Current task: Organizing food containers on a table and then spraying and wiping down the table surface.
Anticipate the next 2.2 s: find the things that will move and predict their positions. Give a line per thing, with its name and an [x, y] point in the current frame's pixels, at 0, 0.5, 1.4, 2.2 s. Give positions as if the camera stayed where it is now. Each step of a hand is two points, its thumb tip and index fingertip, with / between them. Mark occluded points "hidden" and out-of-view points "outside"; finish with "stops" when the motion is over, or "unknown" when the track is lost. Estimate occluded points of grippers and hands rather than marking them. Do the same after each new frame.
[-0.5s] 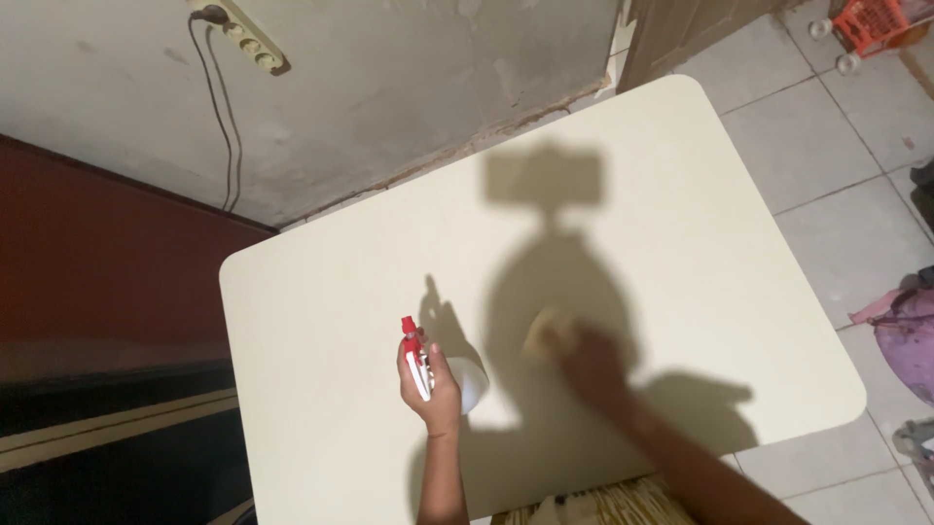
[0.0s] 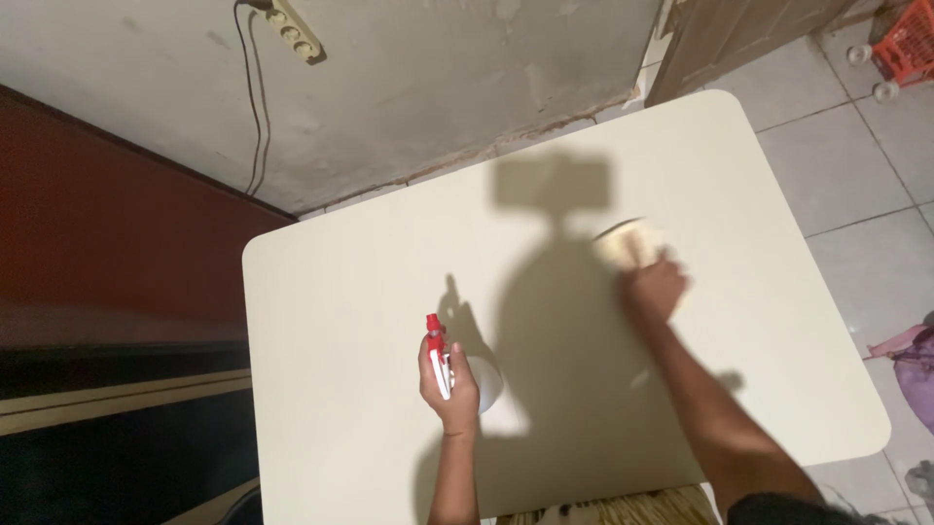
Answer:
white spray bottle with red nozzle: [455, 367] [459, 364] [458, 369] [445, 388]
pale yellow cleaning cloth: [630, 248] [647, 247] [588, 347] [526, 374]
left hand: [455, 345]/[432, 328] [459, 341]/[438, 323] [457, 349]/[436, 331] [436, 361]/[418, 347]
right hand: [631, 261]/[647, 236] [640, 267]/[643, 236] [602, 359]/[588, 341] [537, 372]/[517, 360]

